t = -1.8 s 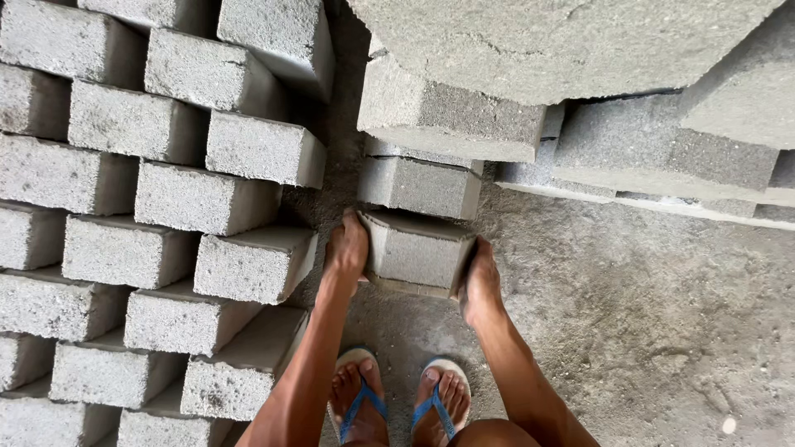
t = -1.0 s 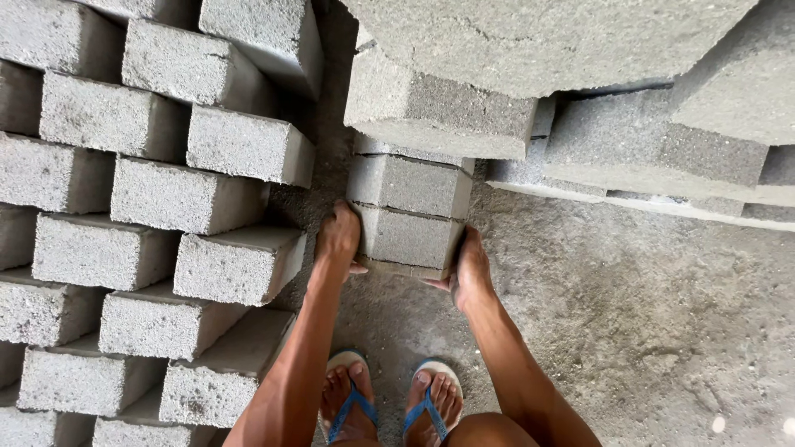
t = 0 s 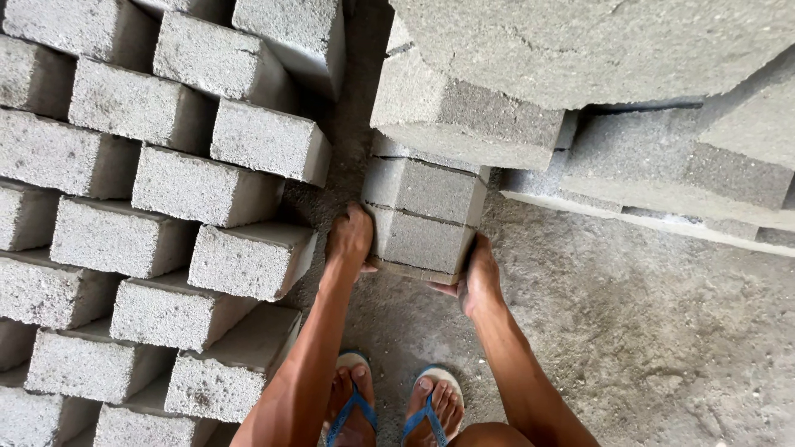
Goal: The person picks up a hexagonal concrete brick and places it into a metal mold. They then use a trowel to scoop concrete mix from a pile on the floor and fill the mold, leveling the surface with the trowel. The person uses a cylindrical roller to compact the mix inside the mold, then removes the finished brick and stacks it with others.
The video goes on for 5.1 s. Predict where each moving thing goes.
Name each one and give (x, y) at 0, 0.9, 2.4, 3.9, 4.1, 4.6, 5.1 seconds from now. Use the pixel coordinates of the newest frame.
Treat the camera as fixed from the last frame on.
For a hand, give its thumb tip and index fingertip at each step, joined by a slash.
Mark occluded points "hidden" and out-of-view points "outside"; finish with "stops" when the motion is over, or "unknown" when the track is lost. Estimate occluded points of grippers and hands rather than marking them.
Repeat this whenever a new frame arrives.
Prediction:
dark hexagonal plate: (416, 273) (447, 357) outside hidden hidden hidden hidden
left hand: (371, 253)/(347, 215) (366, 349)/(365, 343) outside unknown
right hand: (475, 236)/(458, 244) (519, 375)/(502, 368) outside outside outside unknown

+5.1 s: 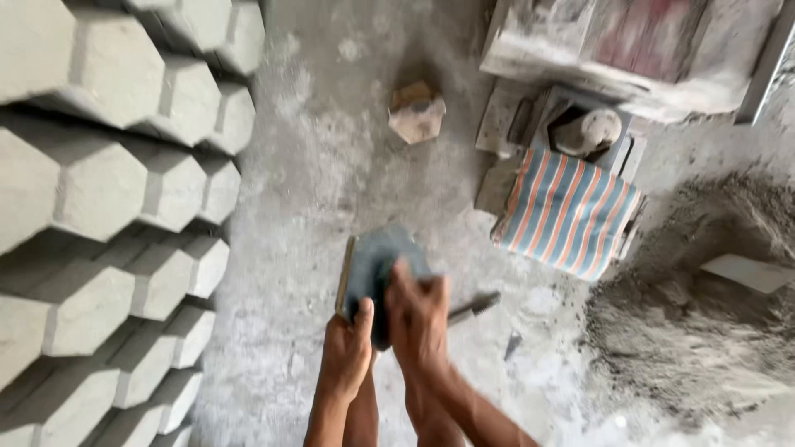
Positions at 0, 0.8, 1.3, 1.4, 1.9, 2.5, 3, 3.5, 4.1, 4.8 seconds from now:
dark hexagonal plate: (379, 273) (392, 298) (645, 334) (737, 274) outside outside (652, 26) stops
green scrub brush: (435, 285) (464, 306) (456, 288) (454, 284) (454, 284) hidden hidden hidden hidden hidden
striped folding stool: (570, 214) (570, 214) (570, 214) (570, 214) (570, 214) (570, 214) (570, 214) (594, 186) (608, 165) (608, 165)
left hand: (369, 305)/(358, 344) (378, 319)/(373, 347) outside/(711, 333) outside outside outside (628, 22)/(612, 16) (588, 90)/(562, 100) (706, 3)/(688, 27) outside
right hand: (397, 300)/(398, 268) (496, 333)/(491, 342) outside/(788, 289) outside outside outside (712, 86)/(712, 87) (672, 150)/(659, 169) (708, 80)/(685, 95) outside

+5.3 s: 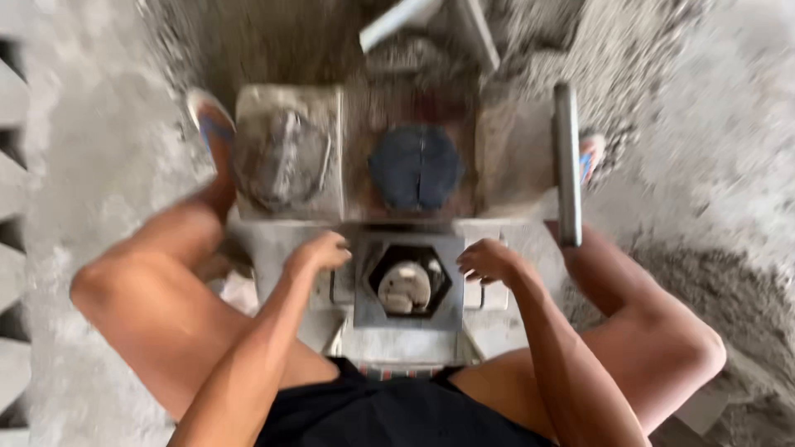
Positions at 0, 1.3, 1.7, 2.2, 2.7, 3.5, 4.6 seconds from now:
metal mold with hexagonal opening: (409, 281) (413, 152) (411, 144) stops
flat rectangular paddle: (397, 21) (397, 21) (397, 21) outside outside outside (357, 2)
flat rectangular paddle: (478, 31) (478, 31) (478, 31) outside outside (474, 8) (445, 32)
left hand: (352, 262)/(348, 254) (310, 127)/(299, 116) (304, 84)/(297, 72) outside outside outside (347, 41)/(344, 39)
right hand: (461, 268)/(461, 264) (511, 128)/(508, 143) (516, 86)/(517, 95) outside outside (465, 1)/(461, 19) (462, 59)/(461, 66)

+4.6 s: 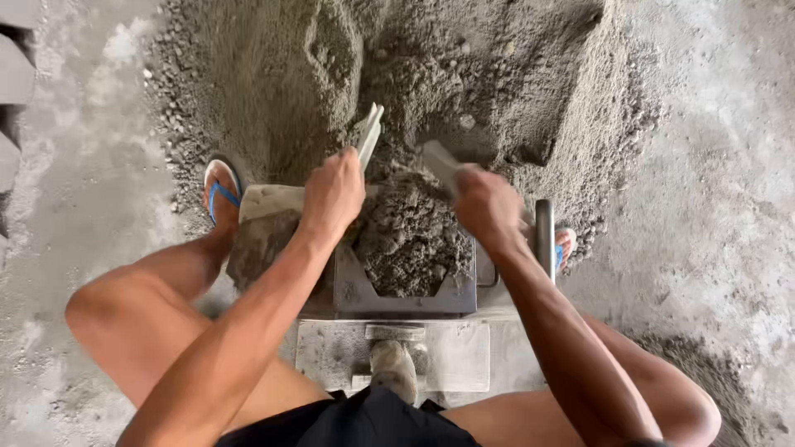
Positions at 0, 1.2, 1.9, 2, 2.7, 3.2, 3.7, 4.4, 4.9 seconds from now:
flat rectangular paddle: (368, 140) (432, 191) (370, 202) (389, 203) (389, 159) (346, 176) (394, 209) (428, 142) (445, 103)
flat rectangular paddle: (445, 168) (413, 259) (458, 202) (432, 205) (418, 239) (415, 168) (423, 213) (529, 224) (484, 95)
left hand: (357, 180)/(354, 175) (402, 215)/(416, 207) (372, 251)/(363, 217) (394, 260)/(384, 229) (365, 194)/(378, 171) (339, 208)/(333, 188) (393, 262)/(386, 236) (388, 153)/(399, 158) (414, 115)/(420, 111)
right hand: (459, 202)/(458, 205) (452, 270)/(437, 262) (477, 243)/(469, 213) (437, 265)/(441, 227) (453, 255)/(462, 260) (455, 178)/(458, 189) (444, 263)/(438, 241) (533, 253)/(541, 272) (484, 106)/(493, 109)

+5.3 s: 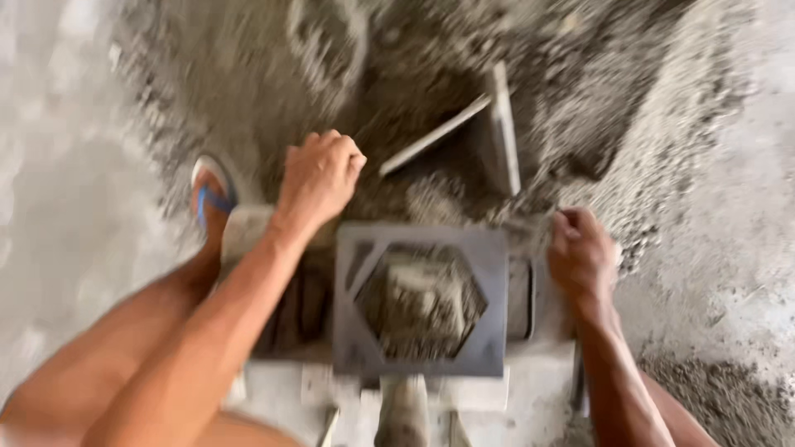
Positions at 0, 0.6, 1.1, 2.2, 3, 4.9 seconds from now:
wooden hexagonal press with handle: hidden hidden outside outside (493, 379) (434, 409)
metal cylindrical roller: (580, 372) (580, 372) (580, 372) (580, 372) (623, 346) (446, 409)
left hand: (357, 169)/(351, 174) (292, 266)/(289, 262) (164, 379)/(149, 365) outside/(303, 362) (497, 360)/(480, 320) (387, 358)/(380, 323)
right hand: (550, 224)/(555, 225) (538, 300)/(535, 300) (34, 432)/(27, 413) (445, 350)/(486, 298) (618, 326)/(620, 322) (444, 394)/(430, 427)

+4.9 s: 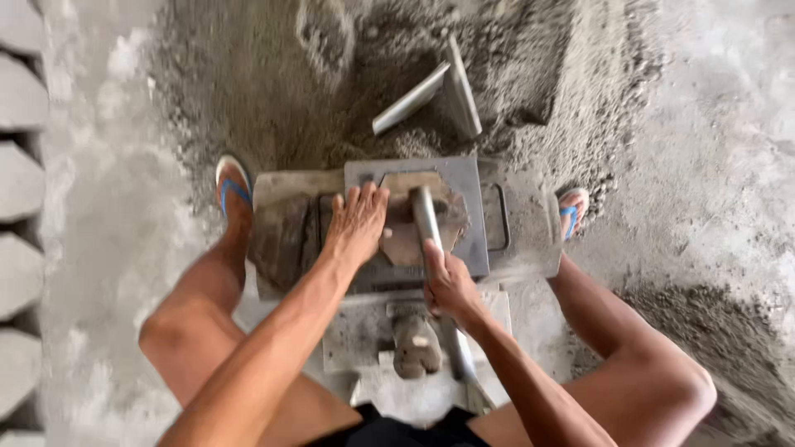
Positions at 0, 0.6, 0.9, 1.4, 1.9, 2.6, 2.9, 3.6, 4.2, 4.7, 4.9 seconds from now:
wooden hexagonal press with handle: (420, 219) (432, 213) (433, 209) (416, 224) outside outside hidden hidden hidden hidden hidden
metal cylindrical roller: (440, 279) (499, 264) (492, 243) stops
thin metal scraper sheet: hidden (720, 434) hidden hidden hidden hidden hidden hidden (678, 427) (601, 406) (595, 395)
left hand: (388, 247)/(378, 214) (438, 250)/(425, 199) (435, 242)/(428, 201) (428, 239)/(417, 201) (116, 345)/(62, 329) (170, 315)/(142, 305) (326, 234)/(308, 199) (393, 251)/(379, 217) outside/(788, 386) (753, 434)/(752, 429) (750, 416)/(747, 411)
right hand: (433, 247)/(427, 285) (522, 271)/(506, 255) (508, 252)/(521, 240) (470, 232)/(455, 207) (100, 334)/(99, 306) (117, 341)/(100, 311) (424, 251)/(451, 227) (411, 188)/(432, 159) (694, 437)/(693, 446) (562, 390)/(558, 397) (566, 377)/(559, 375)

